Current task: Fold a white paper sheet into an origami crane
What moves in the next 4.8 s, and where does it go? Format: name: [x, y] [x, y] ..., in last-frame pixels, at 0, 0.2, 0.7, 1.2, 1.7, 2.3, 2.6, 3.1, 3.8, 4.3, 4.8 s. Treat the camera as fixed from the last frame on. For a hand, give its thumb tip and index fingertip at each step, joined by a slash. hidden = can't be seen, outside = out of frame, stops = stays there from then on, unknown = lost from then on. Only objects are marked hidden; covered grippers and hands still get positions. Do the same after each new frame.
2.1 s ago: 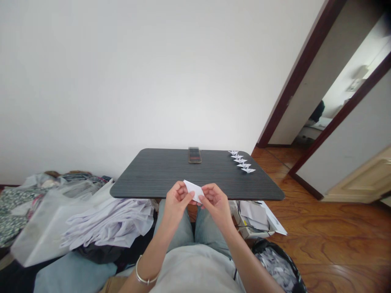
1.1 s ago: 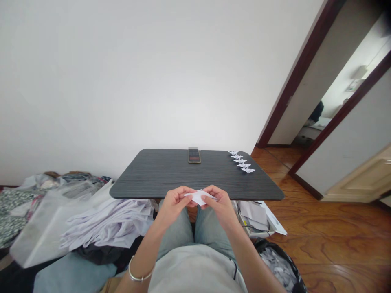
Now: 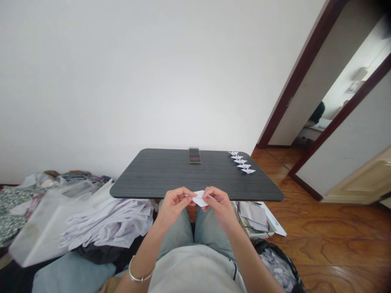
left hand: [195, 196]/[196, 198] [194, 196]/[196, 198] [191, 192]/[188, 195] [195, 195]/[195, 195] [195, 194]/[195, 195] [199, 195]/[196, 195] stops

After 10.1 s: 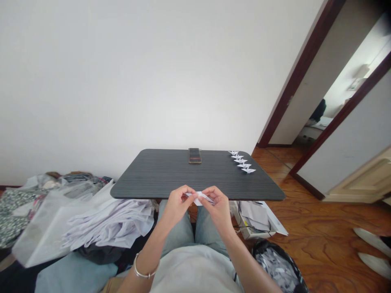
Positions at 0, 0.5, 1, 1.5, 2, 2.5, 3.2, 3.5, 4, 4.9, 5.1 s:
left hand: [198, 194]/[197, 197] [195, 193]/[195, 192] [191, 191]/[191, 186] [194, 196]/[190, 187] [189, 192]/[189, 185] [199, 196]/[195, 184] [195, 197]/[191, 183] [192, 198]/[190, 179] [198, 198]/[199, 188] [199, 194]/[196, 188] [193, 189]/[196, 189]
right hand: [198, 197]/[202, 196] [202, 196]/[204, 196] [202, 196]/[204, 195] [201, 196]/[203, 195] [202, 195]/[204, 194] [199, 196]/[202, 194] [202, 194]/[204, 191] [203, 194]/[204, 190] [202, 193]/[205, 190] [200, 196]/[202, 189] [202, 194]/[205, 187]

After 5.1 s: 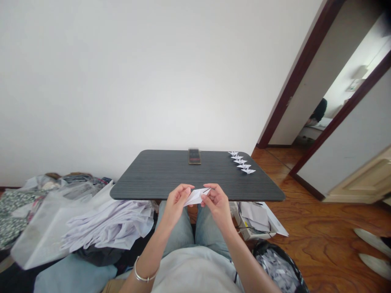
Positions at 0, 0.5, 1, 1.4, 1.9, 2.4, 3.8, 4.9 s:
left hand: [192, 189]/[195, 190] [197, 195]/[194, 200] [195, 193]/[193, 194] [192, 191]/[190, 187] [185, 185]/[189, 183] [195, 194]/[194, 186] [193, 191]/[193, 189] [193, 200]/[195, 201]
right hand: [201, 194]/[205, 188] [204, 192]/[205, 188] [202, 193]/[202, 197] [200, 194]/[201, 200] [201, 194]/[201, 200] [202, 193]/[201, 200] [199, 199]/[200, 199] [205, 192]/[203, 195]

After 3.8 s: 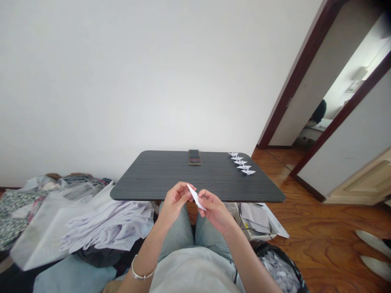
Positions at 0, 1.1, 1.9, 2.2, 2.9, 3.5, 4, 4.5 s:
white folded paper: [195, 197] [199, 196] [202, 191] stops
left hand: [193, 192]/[193, 189] [193, 201]/[196, 201] [195, 199]/[195, 200] [192, 198]/[195, 200] [189, 195]/[191, 199] [194, 195]/[196, 199] [197, 194]/[192, 194] [194, 190]/[190, 193]
right hand: [199, 199]/[200, 199] [205, 192]/[203, 195] [200, 201]/[202, 201] [200, 199]/[204, 201] [204, 195]/[205, 199] [202, 194]/[203, 198] stops

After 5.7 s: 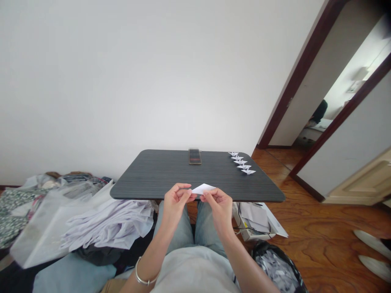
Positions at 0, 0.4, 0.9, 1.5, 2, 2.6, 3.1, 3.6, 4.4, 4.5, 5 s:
left hand: [193, 190]/[191, 187] [192, 194]/[194, 193] [190, 195]/[195, 196] [188, 193]/[191, 196] [193, 193]/[192, 197] [196, 192]/[190, 195] [196, 192]/[190, 194] [194, 190]/[191, 187] [195, 191]/[192, 189] [195, 192]/[192, 188] [191, 188]/[192, 184]

